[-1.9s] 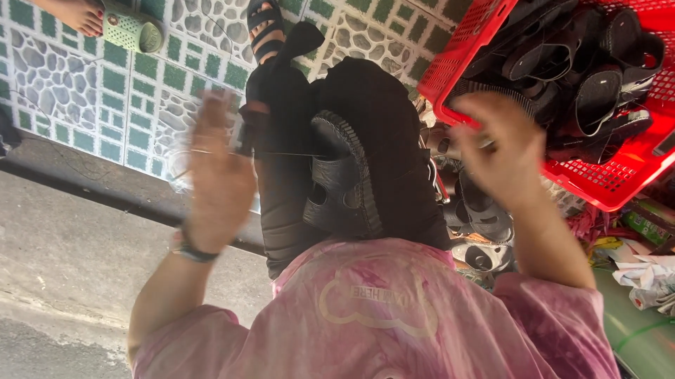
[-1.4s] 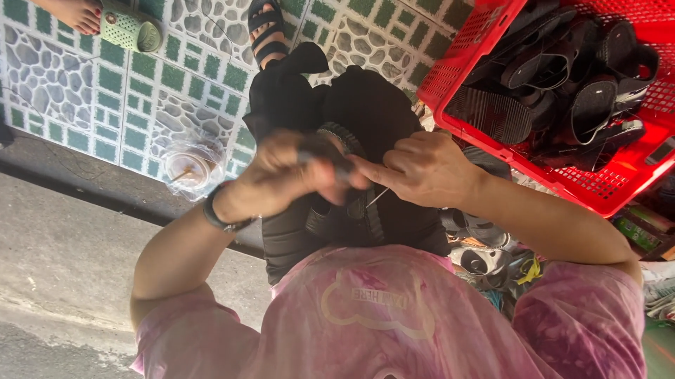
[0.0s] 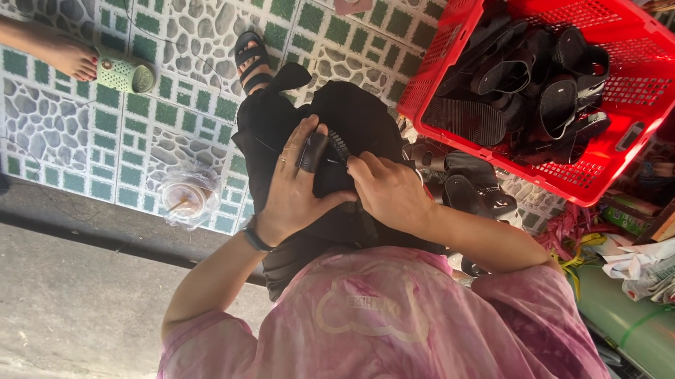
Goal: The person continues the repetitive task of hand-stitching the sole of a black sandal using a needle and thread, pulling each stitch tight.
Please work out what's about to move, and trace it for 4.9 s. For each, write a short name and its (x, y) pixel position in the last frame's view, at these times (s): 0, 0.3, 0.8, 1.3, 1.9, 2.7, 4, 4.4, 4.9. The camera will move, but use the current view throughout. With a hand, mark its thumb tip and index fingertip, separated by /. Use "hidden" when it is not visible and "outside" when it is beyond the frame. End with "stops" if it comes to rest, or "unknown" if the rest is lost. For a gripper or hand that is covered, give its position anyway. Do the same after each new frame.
black sandal: (340, 184) (333, 183) (333, 188) (336, 182) (335, 187) (331, 176) (325, 178) (322, 190) (325, 188)
stitching awl needle: (340, 163) (349, 165) (353, 167) (407, 159) (360, 170) (394, 163) (346, 158) (348, 171) (356, 171)
left hand: (358, 194)/(325, 125) (309, 179)/(304, 172) (316, 155)/(309, 161) (303, 152)/(307, 160) (299, 154)/(313, 145) (306, 155)/(277, 170) (353, 189)/(320, 139) (325, 183)/(314, 158) (329, 172)/(318, 159)
right hand: (356, 175)/(351, 164) (358, 178)/(354, 161) (354, 179)/(355, 159) (422, 176)/(381, 168) (370, 165)/(361, 160) (374, 178)/(371, 133) (377, 160)/(342, 153) (359, 180)/(355, 164) (360, 177)/(361, 161)

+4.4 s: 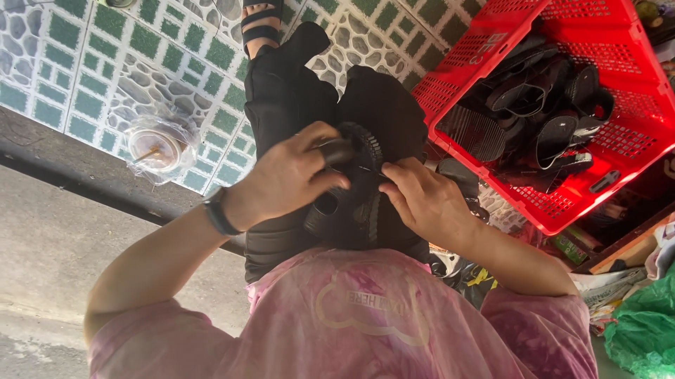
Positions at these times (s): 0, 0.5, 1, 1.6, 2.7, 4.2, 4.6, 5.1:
black sandal: (346, 189) (349, 188) (353, 185) (357, 177) (350, 182) (360, 170) stops
stitching awl needle: (374, 173) (382, 173) (392, 174) (405, 175) (396, 172) (369, 150) stops
left hand: (353, 184)/(346, 154) (357, 171)/(351, 156) (354, 163)/(353, 161) (318, 147)/(314, 170) (355, 89)/(343, 125) (378, 184)/(366, 107) (375, 181)/(365, 111) (377, 184)/(365, 117)
right hand: (384, 185)/(384, 167) (384, 181)/(390, 165) (422, 179)/(393, 161) (397, 173)/(394, 165) (398, 146)/(371, 143) (384, 161)/(384, 156) stops

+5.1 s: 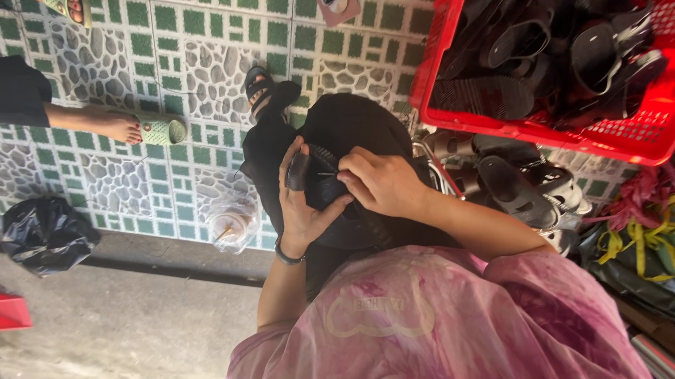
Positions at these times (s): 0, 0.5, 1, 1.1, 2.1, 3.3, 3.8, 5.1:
black sandal: (329, 192) (330, 193) (329, 194) (329, 192) (320, 193) (326, 204) stops
left hand: (350, 196)/(304, 147) (352, 195)/(306, 147) (351, 196)/(305, 148) (351, 196)/(305, 149) (348, 197)/(302, 150) (346, 199)/(304, 156) (350, 200)/(308, 158) (340, 196)/(300, 162)
right hand: (346, 176)/(341, 170) (348, 175)/(344, 170) (348, 176)/(343, 170) (348, 176)/(343, 170) (346, 177)/(340, 170) (345, 183)/(343, 176) (348, 184)/(344, 176) (343, 194)/(337, 184)

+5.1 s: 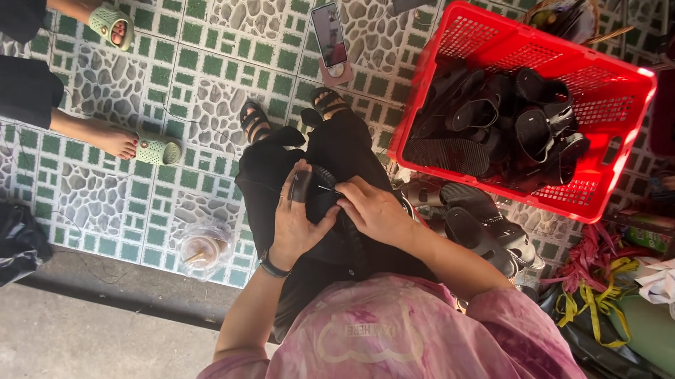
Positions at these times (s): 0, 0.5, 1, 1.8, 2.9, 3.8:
black sandal: (327, 211) (321, 220) (321, 220) (321, 217) (309, 207) (305, 212)
stitching awl needle: (328, 189) (330, 200) (331, 202) hidden (323, 196) (334, 241)
left hand: (338, 206)/(310, 167) (300, 216)/(291, 218) (309, 215)/(311, 206) (274, 204)/(285, 178) (305, 206)/(297, 186) (275, 202)/(298, 178)
right hand: (341, 203)/(337, 193) (339, 210)/(334, 197) (342, 212)/(337, 200) (348, 203)/(323, 194) (330, 203)/(327, 188) (349, 239)/(328, 230)

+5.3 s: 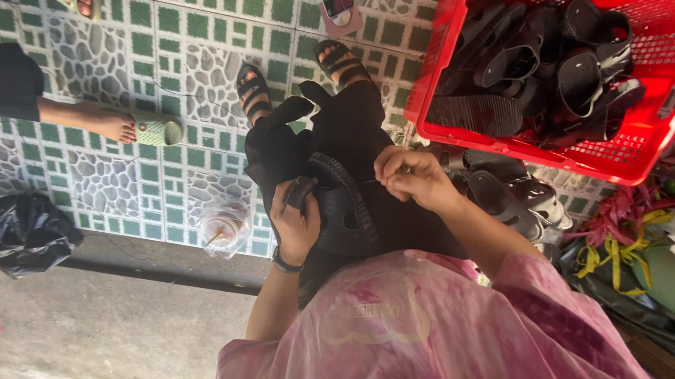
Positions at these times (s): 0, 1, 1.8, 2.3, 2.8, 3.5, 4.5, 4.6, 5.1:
black sandal: (340, 206) (343, 203) (335, 208) (338, 204) (338, 196) (330, 188) (326, 185) (327, 184) (335, 192)
stitching awl needle: (401, 172) (429, 168) (350, 201) (359, 189) (503, 128) (393, 164) (345, 164) (346, 165) (350, 169)
thin sewing thread: (365, 182) hidden hidden (307, 174) hidden hidden hidden hidden hidden
left hand: (302, 188)/(314, 183) (337, 189)/(322, 165) (266, 187)/(311, 196) (226, 137)/(260, 162) (313, 187)/(292, 161) (342, 194)/(324, 167) (355, 190)/(311, 144) (358, 190)/(312, 143) (354, 196)/(317, 150)
right hand: (388, 183)/(385, 180) (404, 151)/(401, 136) (351, 176)/(323, 176) (348, 178)/(332, 170) (482, 130)/(484, 119) (394, 174)/(376, 146) (380, 156)/(338, 156) (377, 157)/(334, 156) (364, 168)/(350, 155)

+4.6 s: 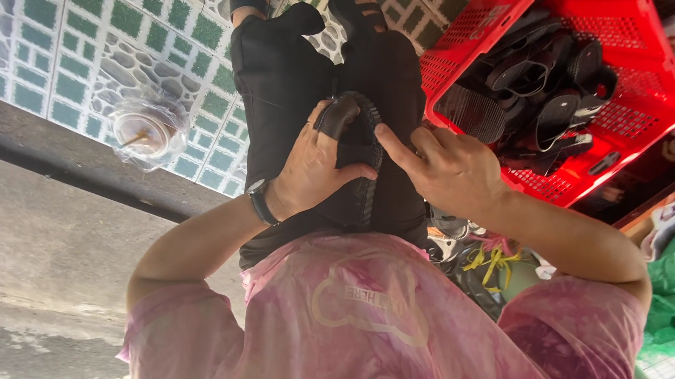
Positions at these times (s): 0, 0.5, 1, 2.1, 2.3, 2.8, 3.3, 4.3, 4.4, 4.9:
black sandal: (352, 156) (357, 166) (348, 171) (354, 166) (354, 171) (355, 169) (357, 174) (359, 174) (360, 172) (352, 171)
stitching awl needle: (381, 142) (379, 147) (377, 148) (361, 147) (372, 150) (436, 148) (402, 189) (419, 199) (430, 185) (514, 142)
left hand: (380, 174)/(356, 102) (373, 178)/(355, 111) (349, 152)/(358, 136) (335, 153)/(327, 115) (346, 155)/(336, 112) (330, 154)/(359, 151) (336, 136)/(335, 158) (332, 150)/(345, 159) (333, 148)/(347, 156) (158, 61)/(162, 61)
right hand: (419, 148)/(375, 129) (395, 151)/(387, 132) (382, 156)/(387, 138) (391, 149)/(362, 133) (387, 156)/(377, 134) (479, 171)/(443, 152) (378, 200)/(380, 197) (397, 194)/(391, 194) (401, 177)/(395, 177) (491, 130)/(487, 128)

